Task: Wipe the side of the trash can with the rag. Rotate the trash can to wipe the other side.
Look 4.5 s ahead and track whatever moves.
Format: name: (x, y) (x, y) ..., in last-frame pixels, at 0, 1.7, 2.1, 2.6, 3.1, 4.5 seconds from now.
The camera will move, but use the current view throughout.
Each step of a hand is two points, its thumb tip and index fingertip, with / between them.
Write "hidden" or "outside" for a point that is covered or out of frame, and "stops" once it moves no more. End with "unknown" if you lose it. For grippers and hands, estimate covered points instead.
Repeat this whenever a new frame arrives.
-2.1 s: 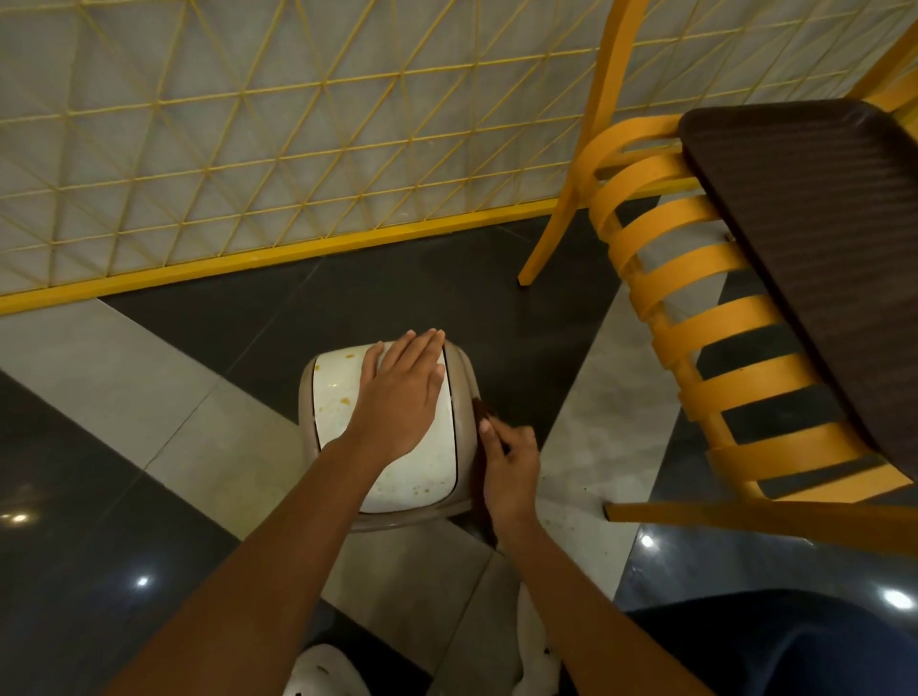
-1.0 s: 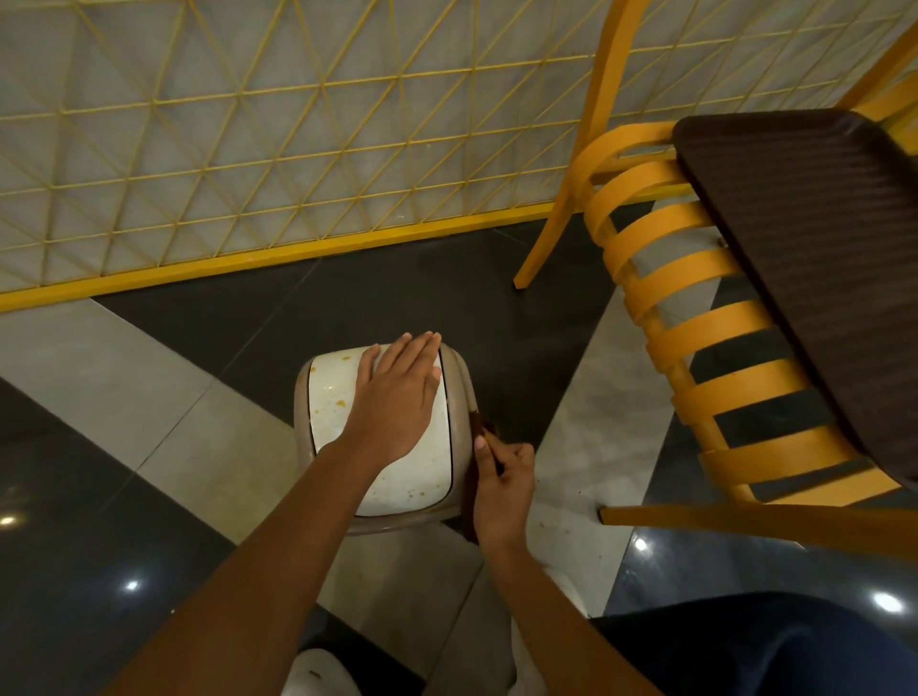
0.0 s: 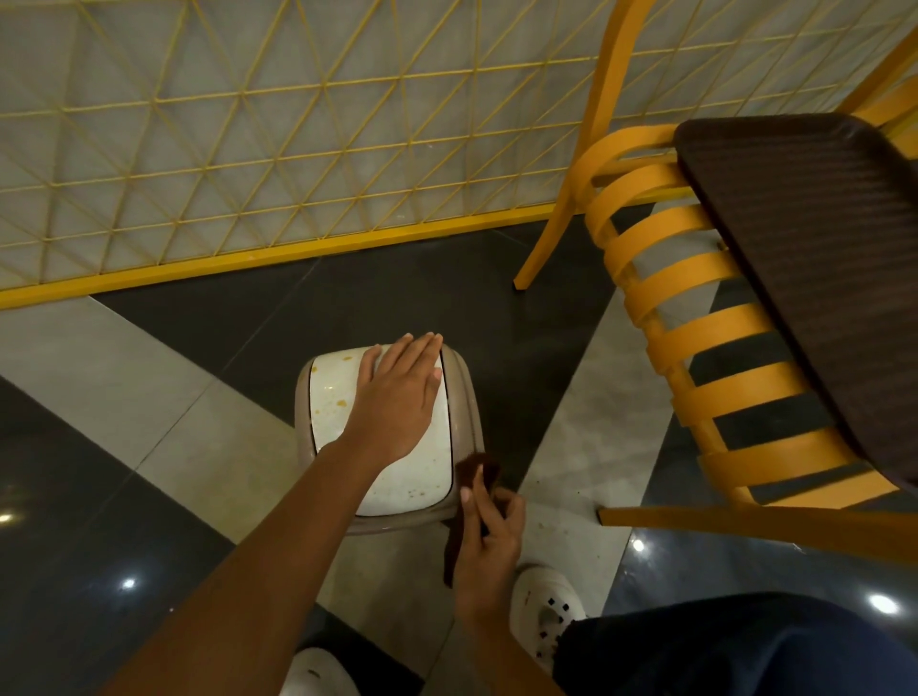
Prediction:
dark brown rag: (465, 502) (468, 454) (469, 506) (450, 525) (487, 490) (249, 387)
left hand: (436, 365)/(437, 325) (434, 364)/(437, 326) (436, 367)/(437, 326) (437, 367)/(438, 326) (436, 366)/(437, 326) (248, 362)/(230, 322)
right hand: (470, 489)/(477, 481) (468, 478)/(463, 442) (475, 495)/(473, 478) (452, 548)/(438, 518) (489, 467)/(485, 455) (348, 305)/(339, 287)

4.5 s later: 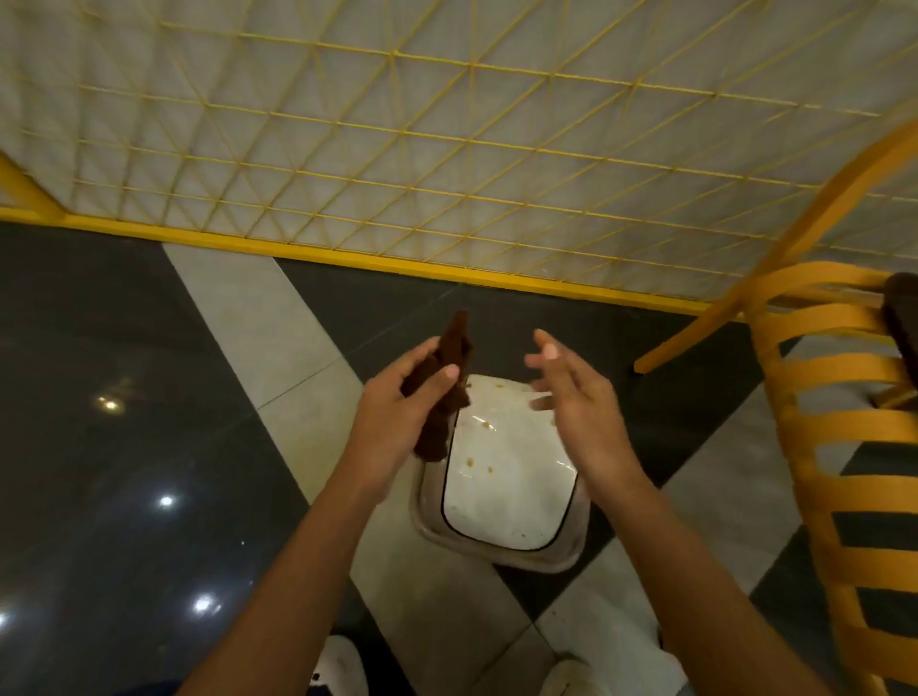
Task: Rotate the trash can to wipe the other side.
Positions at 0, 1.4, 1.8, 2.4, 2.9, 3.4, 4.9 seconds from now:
dark brown rag: (443, 385) (441, 398) (435, 413) (419, 462) (416, 498) (419, 474) (433, 409)
left hand: (452, 365)/(447, 327) (441, 385)/(456, 370) (433, 402)/(443, 376) (410, 476)/(414, 445) (411, 511)/(403, 479) (410, 486)/(409, 455) (430, 407)/(438, 387)
right hand: (547, 345)/(534, 326) (587, 399)/(581, 386) stops

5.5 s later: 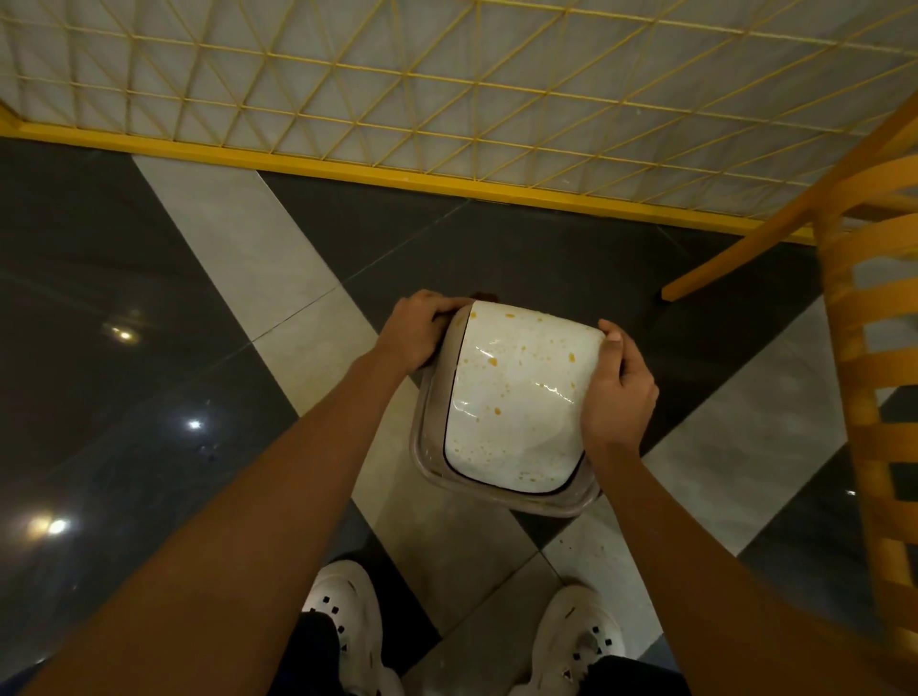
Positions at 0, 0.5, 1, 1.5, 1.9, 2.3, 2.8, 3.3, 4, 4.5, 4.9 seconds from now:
dark brown rag: (443, 329) (416, 428) (425, 488) (427, 484) (421, 462) (420, 421) (423, 387) (432, 356) (433, 349) (429, 355) (428, 358)
left hand: (446, 310)/(467, 297) (408, 438)/(412, 405) (425, 474)/(413, 452) (422, 465)/(414, 458) (411, 449)/(409, 431) (410, 419)/(410, 396) (420, 382)/(420, 368) (437, 330)/(456, 310) (448, 303)/(478, 290) (435, 322)/(460, 294) (431, 329)/(453, 302)

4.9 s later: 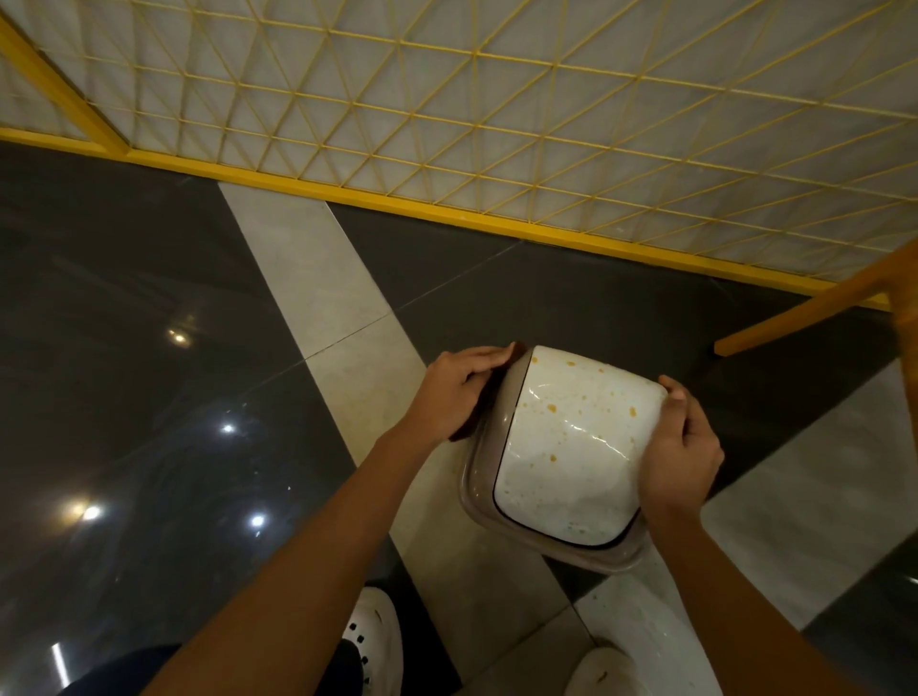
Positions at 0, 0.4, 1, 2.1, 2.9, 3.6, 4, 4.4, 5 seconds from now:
dark brown rag: (483, 397) (479, 405) (487, 395) (486, 403) (484, 398) (478, 416) (486, 418) (476, 433) (478, 431)
left hand: (490, 369)/(512, 344) (480, 383)/(500, 361) (528, 334)/(530, 340) (508, 357)/(515, 344) (503, 355)/(516, 341) (500, 372)/(507, 355) (507, 387)/(515, 363) (492, 402)/(498, 379) (493, 388)/(499, 370)

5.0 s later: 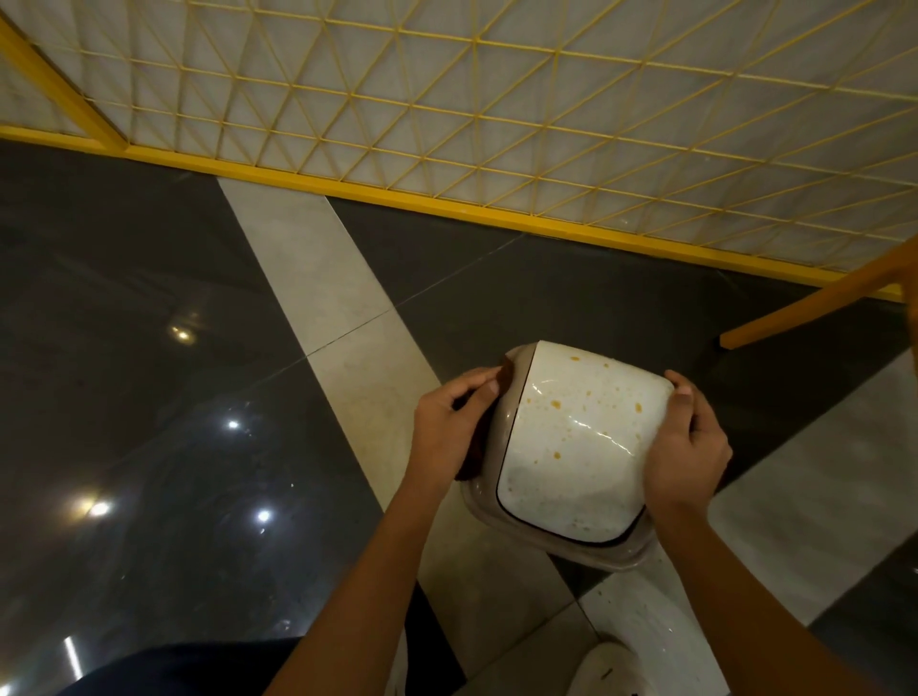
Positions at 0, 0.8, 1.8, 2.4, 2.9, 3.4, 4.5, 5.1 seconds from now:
dark brown rag: (480, 428) (478, 422) (489, 436) (479, 444) (483, 452) (469, 474) (469, 443) (461, 499)
left hand: (495, 384)/(501, 365) (492, 379)/(501, 360) (507, 402)/(508, 381) (493, 397)/(495, 382) (497, 433)/(498, 414) (485, 452)/(489, 437) (491, 386)/(496, 378) (473, 439)/(479, 424)

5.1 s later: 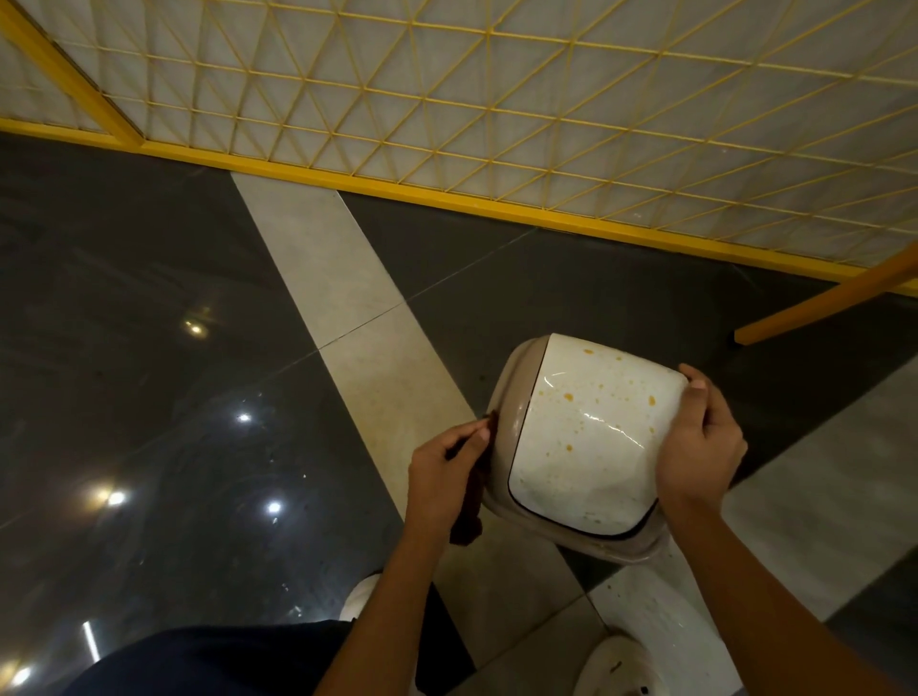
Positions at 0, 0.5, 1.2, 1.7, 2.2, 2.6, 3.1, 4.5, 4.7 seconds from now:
dark brown rag: (473, 491) (484, 459) (485, 451) (485, 479) (480, 502) (469, 457) (472, 444) (497, 413) (510, 393)
left hand: (486, 431)/(492, 417) (504, 437)/(505, 417) (505, 429)/(507, 412) (497, 472)/(500, 460) (498, 508)/(503, 504) (477, 461)/(484, 440) (483, 428)/(492, 412) (512, 356)/(521, 343) (525, 347)/(535, 331)

